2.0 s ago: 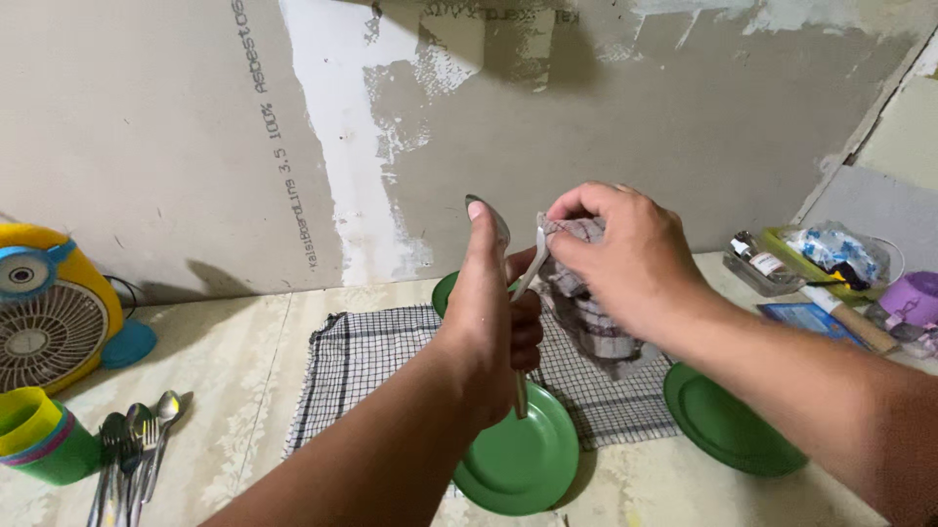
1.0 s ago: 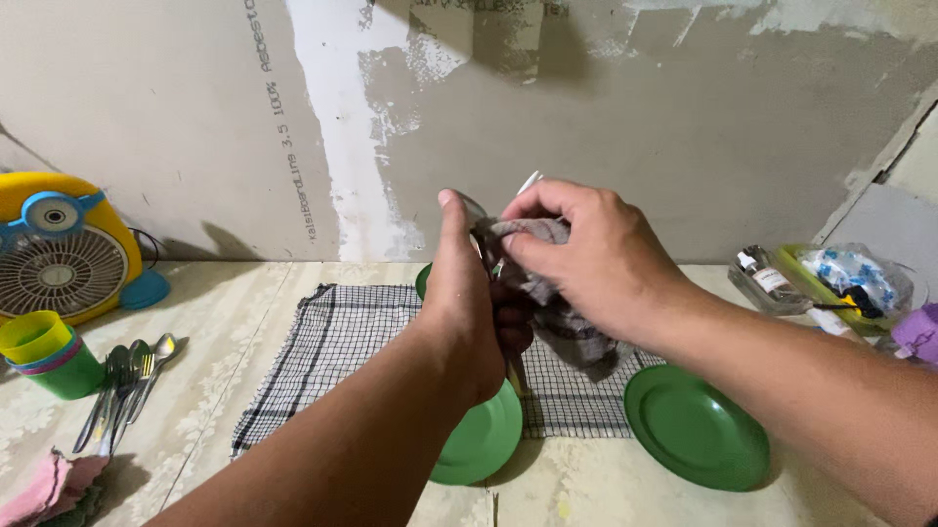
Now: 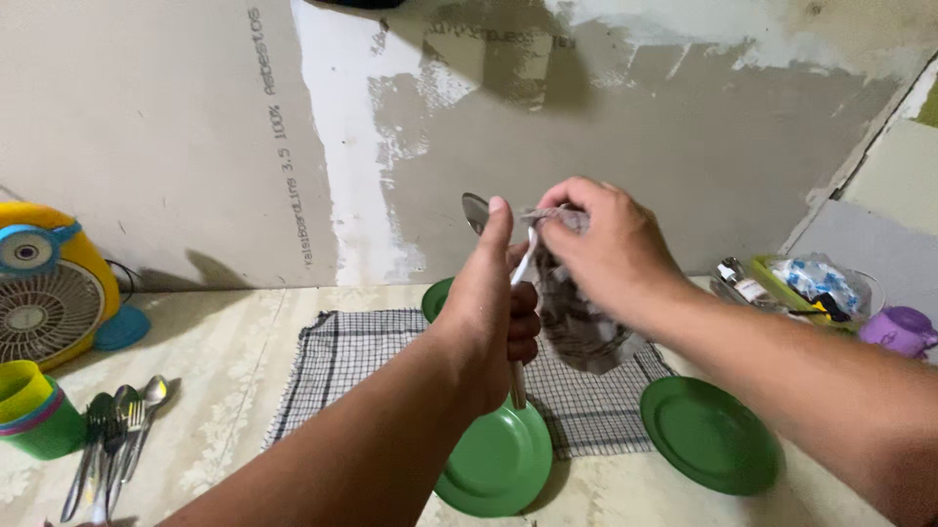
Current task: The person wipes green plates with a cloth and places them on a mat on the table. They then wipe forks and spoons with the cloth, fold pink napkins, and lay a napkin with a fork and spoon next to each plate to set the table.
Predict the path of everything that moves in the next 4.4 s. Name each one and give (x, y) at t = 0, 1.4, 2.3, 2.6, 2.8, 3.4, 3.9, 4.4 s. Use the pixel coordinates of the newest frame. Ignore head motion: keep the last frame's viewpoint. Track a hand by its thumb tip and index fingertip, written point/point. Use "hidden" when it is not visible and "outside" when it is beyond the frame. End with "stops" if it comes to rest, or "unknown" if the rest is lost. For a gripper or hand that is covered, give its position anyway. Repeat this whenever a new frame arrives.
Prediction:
brown checked wiping cloth: (579, 307) (645, 288) (686, 275) (679, 295) (679, 307) (645, 333) (625, 353) (607, 362)
metal spoon: (491, 256) (602, 172) (618, 203) (623, 216) (601, 230) (561, 298) (556, 329) (544, 340)
white plastic fork: (525, 261) (619, 183) (646, 211) (646, 233) (640, 244) (598, 290) (580, 320) (566, 332)
left hand: (492, 206)/(535, 242) (601, 179)/(611, 214) (631, 222)/(630, 210) (630, 224)/(626, 231) (589, 233)/(588, 247) (554, 277)/(549, 283) (551, 316)/(546, 320) (539, 330)/(535, 331)
right hand: (547, 225)/(551, 208) (620, 198)/(605, 216) (652, 204)/(643, 220) (649, 226)/(636, 236) (639, 239)/(633, 250) (601, 290)/(601, 296) (582, 317)/(588, 321) (564, 326)/(577, 328)

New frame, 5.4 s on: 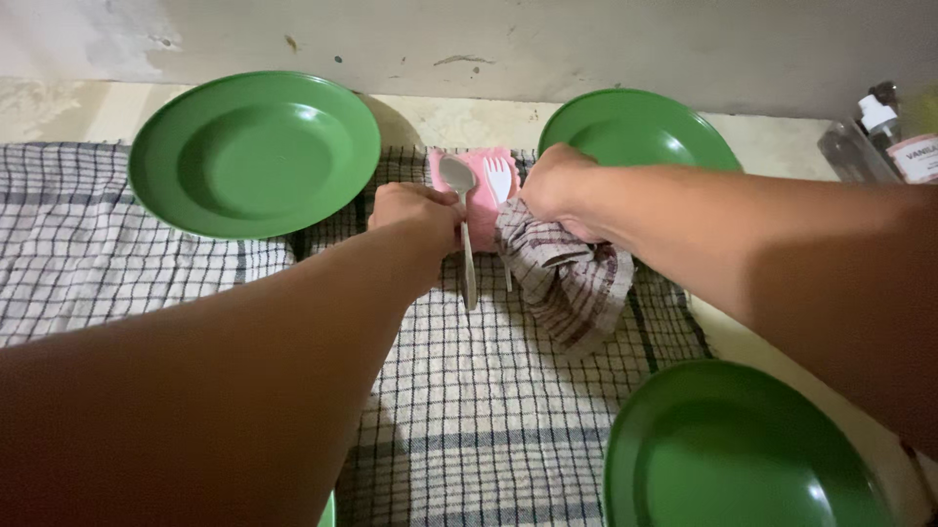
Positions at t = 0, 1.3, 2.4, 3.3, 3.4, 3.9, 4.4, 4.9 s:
brown checked wiping cloth: (566, 281) (591, 222) hidden hidden hidden hidden hidden outside
metal spoon: (465, 231) (414, 230) stops
white plastic fork: (501, 217) (464, 221) stops
left hand: (461, 208)/(454, 204) (519, 91)/(508, 133) unknown
right hand: (500, 208)/(541, 199) (546, 68)/(539, 109) unknown

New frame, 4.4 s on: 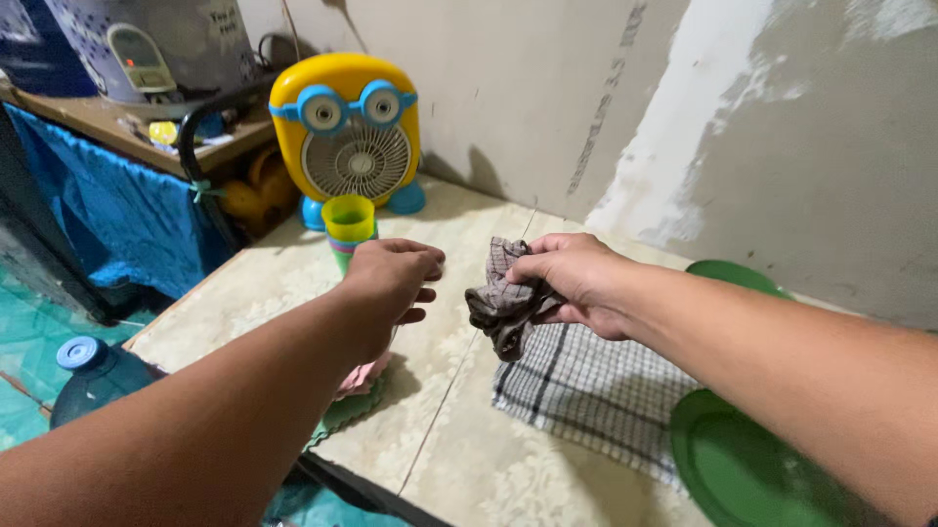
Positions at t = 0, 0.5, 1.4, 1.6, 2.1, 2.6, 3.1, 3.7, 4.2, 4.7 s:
brown checked wiping cloth: (507, 299) (462, 354) (456, 369) (456, 367) (456, 367) (456, 367) (456, 367) (456, 367) hidden hidden
pink napkin with green backing: (359, 381) (359, 381) (360, 363) (351, 339) (298, 307) (364, 218) (562, 153) outside outside outside
left hand: (436, 258)/(443, 259) (375, 322)/(386, 317) (350, 318)/(358, 300) (327, 294)/(330, 269) (265, 248)/(261, 229) (295, 164)/(316, 177) (507, 136)/(490, 93) (905, 47)/(854, 38) outside outside
right hand: (509, 276)/(510, 266) (460, 334)/(466, 329) (418, 340)/(420, 331) (396, 336)/(395, 314) (334, 350)/(348, 290) (376, 198)/(372, 189) (589, 108)/(556, 123) outside/(873, 106) outside outside

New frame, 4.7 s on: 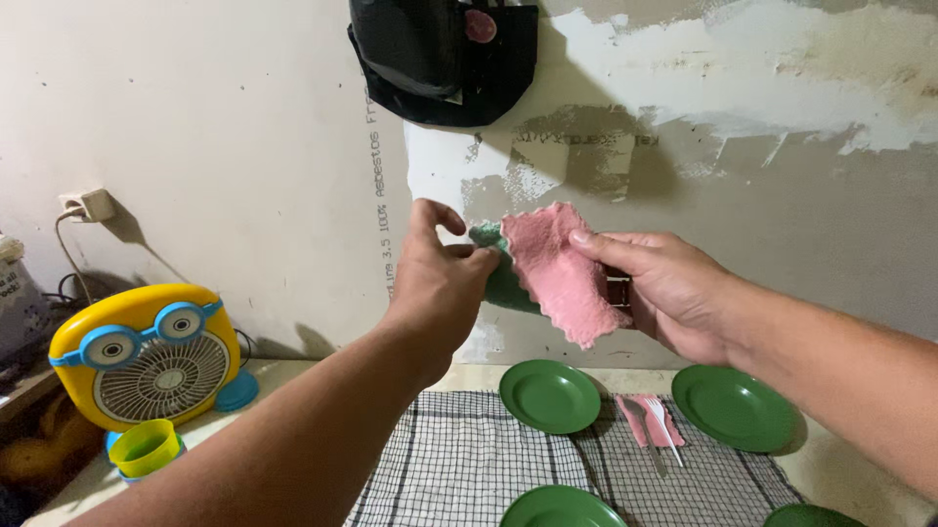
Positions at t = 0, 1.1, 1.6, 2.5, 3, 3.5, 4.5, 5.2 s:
pink napkin with green backing: (554, 271) (462, 334) (467, 311) (538, 322) (569, 380) (553, 328) (608, 333) (583, 346)
left hand: (488, 252)/(476, 238) (435, 248)/(451, 256) (451, 227)/(454, 194) (486, 237)/(478, 234) (540, 271)/(541, 307) (488, 258)/(496, 277) (550, 271)/(545, 277) (525, 318)/(522, 269)
right hand: (583, 229)/(558, 262) (503, 286)/(494, 267) (492, 245)/(501, 231) (557, 240)/(553, 268) (538, 292)/(538, 286) (613, 336)/(601, 329) (655, 317)/(632, 329) (589, 369)/(602, 386)

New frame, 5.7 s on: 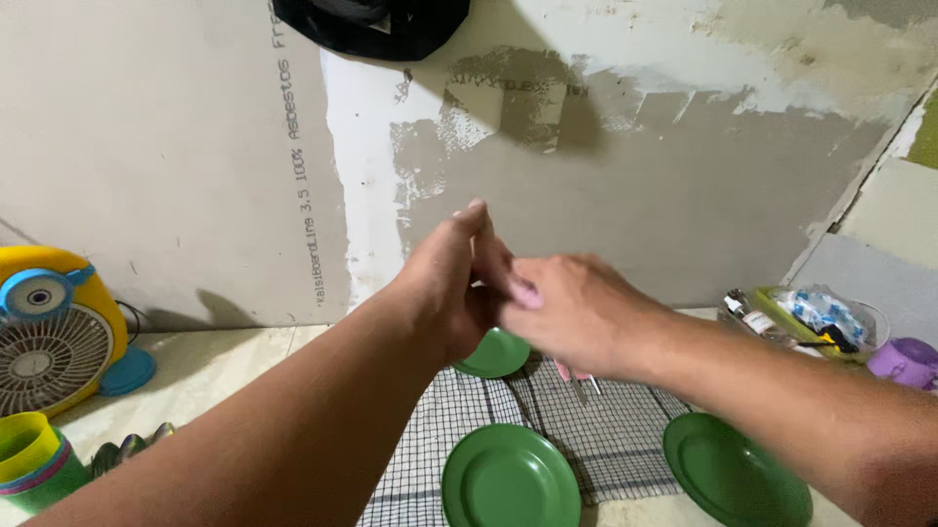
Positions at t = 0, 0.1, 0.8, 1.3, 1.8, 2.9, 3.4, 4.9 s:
pink napkin with green backing: (506, 275) (472, 267) (548, 277) (675, 268) (728, 281) (663, 343) (639, 423) (602, 448)
left hand: (465, 189)/(496, 247) (446, 194)/(495, 262) (518, 236)/(550, 236) (596, 250)/(574, 230) (674, 283)/(657, 250) (627, 359)/(615, 318) (606, 443)/(594, 395) (555, 481)/(565, 467)
right hand: (494, 301)/(522, 320) (487, 307)/(520, 334) (571, 240)/(548, 258) (667, 251)/(661, 255) (706, 257)/(696, 265) (662, 329)/(654, 325) (638, 407)/(638, 406) (608, 434)/(611, 436)

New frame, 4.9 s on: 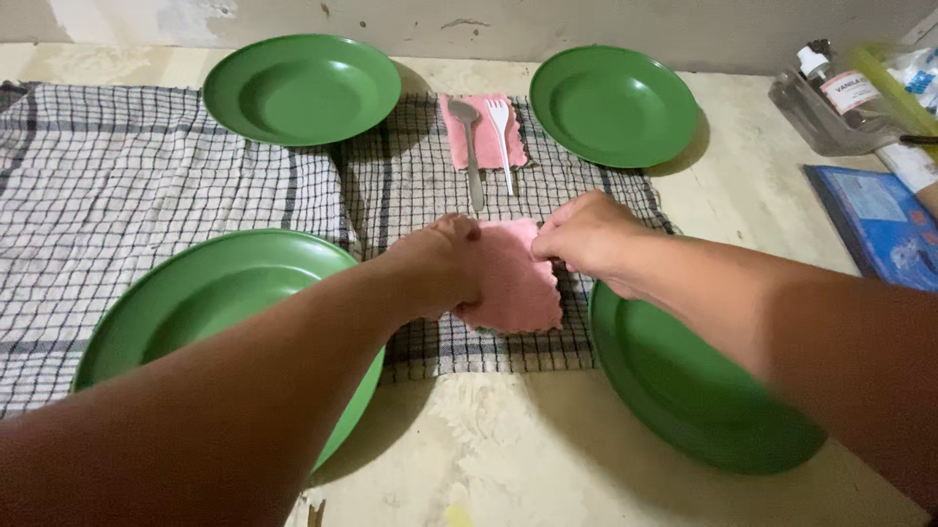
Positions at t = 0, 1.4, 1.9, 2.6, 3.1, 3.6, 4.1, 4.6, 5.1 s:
pink napkin with green backing: (509, 277) (455, 240) (455, 240) (455, 240) hidden hidden hidden hidden hidden
left hand: (443, 315)/(468, 296) (452, 227)/(431, 115) (189, 68)/outside unknown
right hand: (533, 255)/(539, 258) (506, 186)/(489, 134) outside unknown

